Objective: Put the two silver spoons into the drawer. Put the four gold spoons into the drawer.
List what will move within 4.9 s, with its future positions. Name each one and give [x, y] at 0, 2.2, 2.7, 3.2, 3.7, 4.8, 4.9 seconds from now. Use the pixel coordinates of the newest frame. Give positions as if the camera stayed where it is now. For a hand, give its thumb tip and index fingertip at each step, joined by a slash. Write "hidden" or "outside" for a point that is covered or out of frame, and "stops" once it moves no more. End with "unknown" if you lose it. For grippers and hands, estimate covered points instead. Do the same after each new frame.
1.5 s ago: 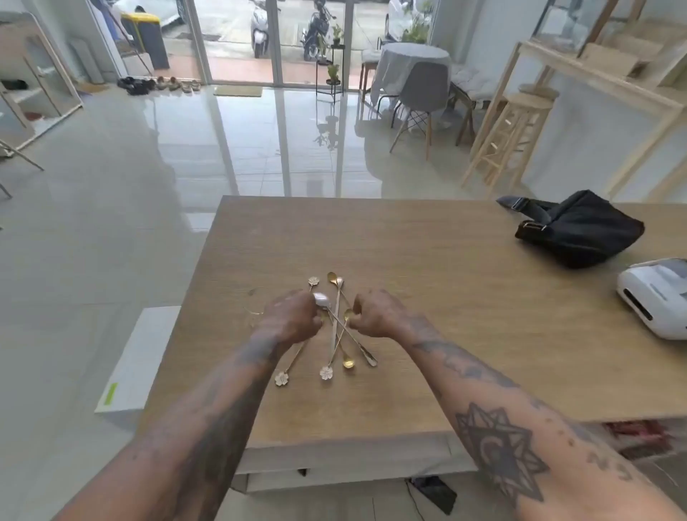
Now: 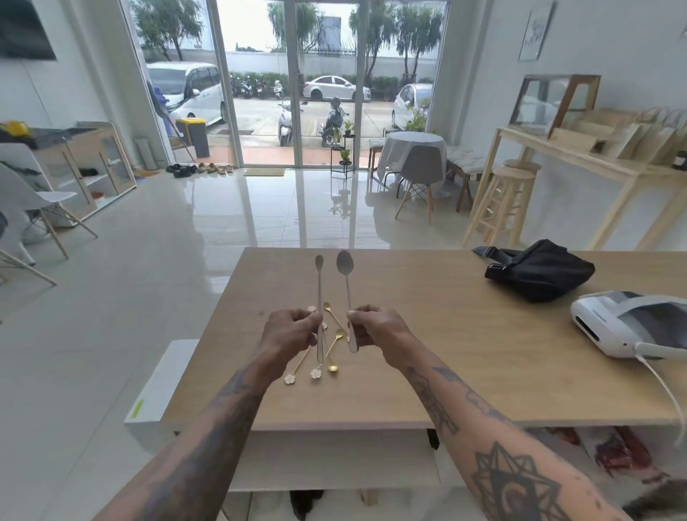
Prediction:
slim silver spoon: [320, 306] [252, 459] stops
large silver spoon: [349, 299] [273, 457] stops
pair of gold flower spoons: [302, 358] [302, 358] [302, 358] [302, 358] [302, 358] [311, 361] [314, 364]
pair of gold flower spoons: [328, 351] [328, 351] [328, 351] [328, 351] [328, 351] [347, 357] [348, 359]
left hand: [320, 316]/[321, 327] [241, 486]/[240, 491] [236, 446]/[228, 475] [292, 325]/[294, 330] [299, 320]/[303, 320] [319, 357]/[312, 355] [314, 359]/[313, 360]
right hand: [350, 318]/[350, 319] [294, 469]/[295, 474] [327, 420]/[323, 428] [345, 334]/[339, 335] [331, 356]/[338, 357] [347, 349]/[348, 354] [346, 350]/[348, 357]

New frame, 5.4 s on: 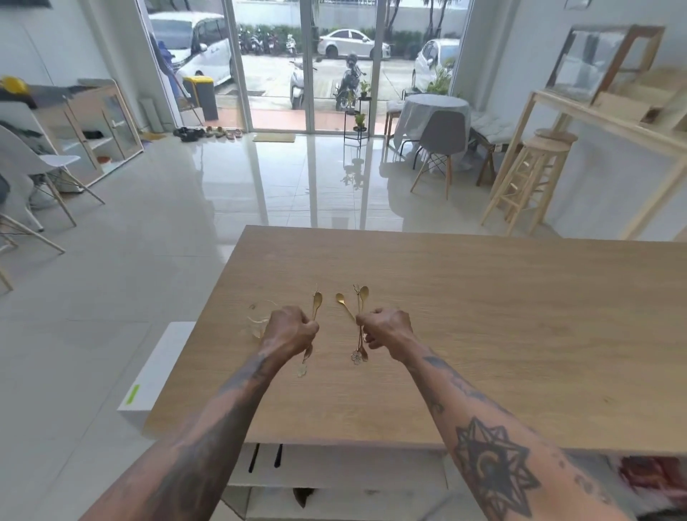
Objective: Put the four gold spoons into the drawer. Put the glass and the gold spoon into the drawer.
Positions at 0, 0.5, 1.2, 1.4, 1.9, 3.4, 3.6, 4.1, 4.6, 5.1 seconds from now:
pair of gold flower spoons: [310, 333] [241, 339] outside outside [273, 434] [264, 450] stops
pair of gold flower spoons: [361, 324] [311, 330] outside outside [302, 437] [290, 454] stops
single gold flower spoon: [351, 314] [351, 314] [351, 314] [351, 314] hidden [347, 315] [354, 318] [354, 317] [352, 301] [333, 360]
small glass with wooden handle: [259, 322] [259, 322] [259, 322] hidden hidden [259, 334] [263, 328] [268, 323] [253, 330] [218, 376]
left hand: [312, 324]/[309, 336] [235, 334]/[232, 350] outside outside [271, 438]/[262, 431] [248, 348]/[244, 360] [273, 330]/[268, 353] [273, 330]/[274, 345] [240, 349]/[241, 361] [176, 460]/[172, 486]
right hand: [360, 318]/[362, 326] [304, 330]/[309, 338] outside outside [302, 442]/[302, 443] [337, 330]/[340, 331] [348, 320]/[358, 315] [353, 311]/[356, 319] [339, 312]/[342, 321] [306, 416]/[308, 421]

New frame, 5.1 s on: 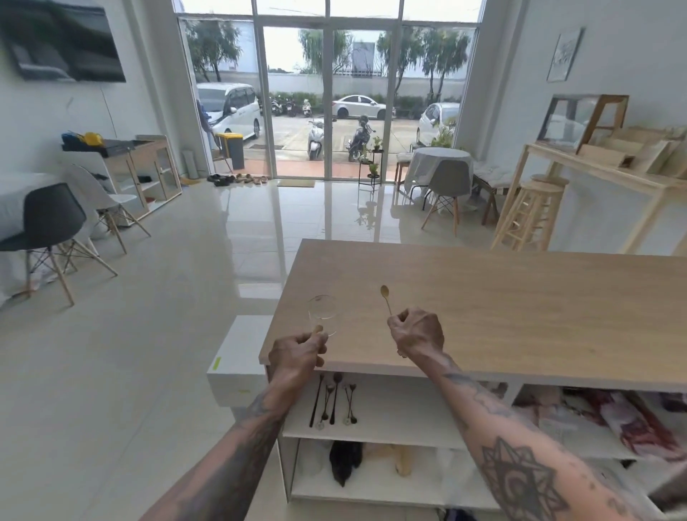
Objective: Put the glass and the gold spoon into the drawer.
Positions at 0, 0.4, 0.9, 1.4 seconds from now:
single gold flower spoon: [392, 313] [379, 388] [372, 427] [358, 406]
small glass with wooden handle: [322, 313] [312, 398] [316, 410] [325, 394]
left hand: [327, 328]/[327, 340] [315, 414]/[316, 423] [316, 420]/[317, 431] [325, 402]/[329, 414]
right hand: [392, 315]/[391, 324] [381, 395]/[383, 413] [378, 426]/[380, 435] [362, 404]/[364, 409]

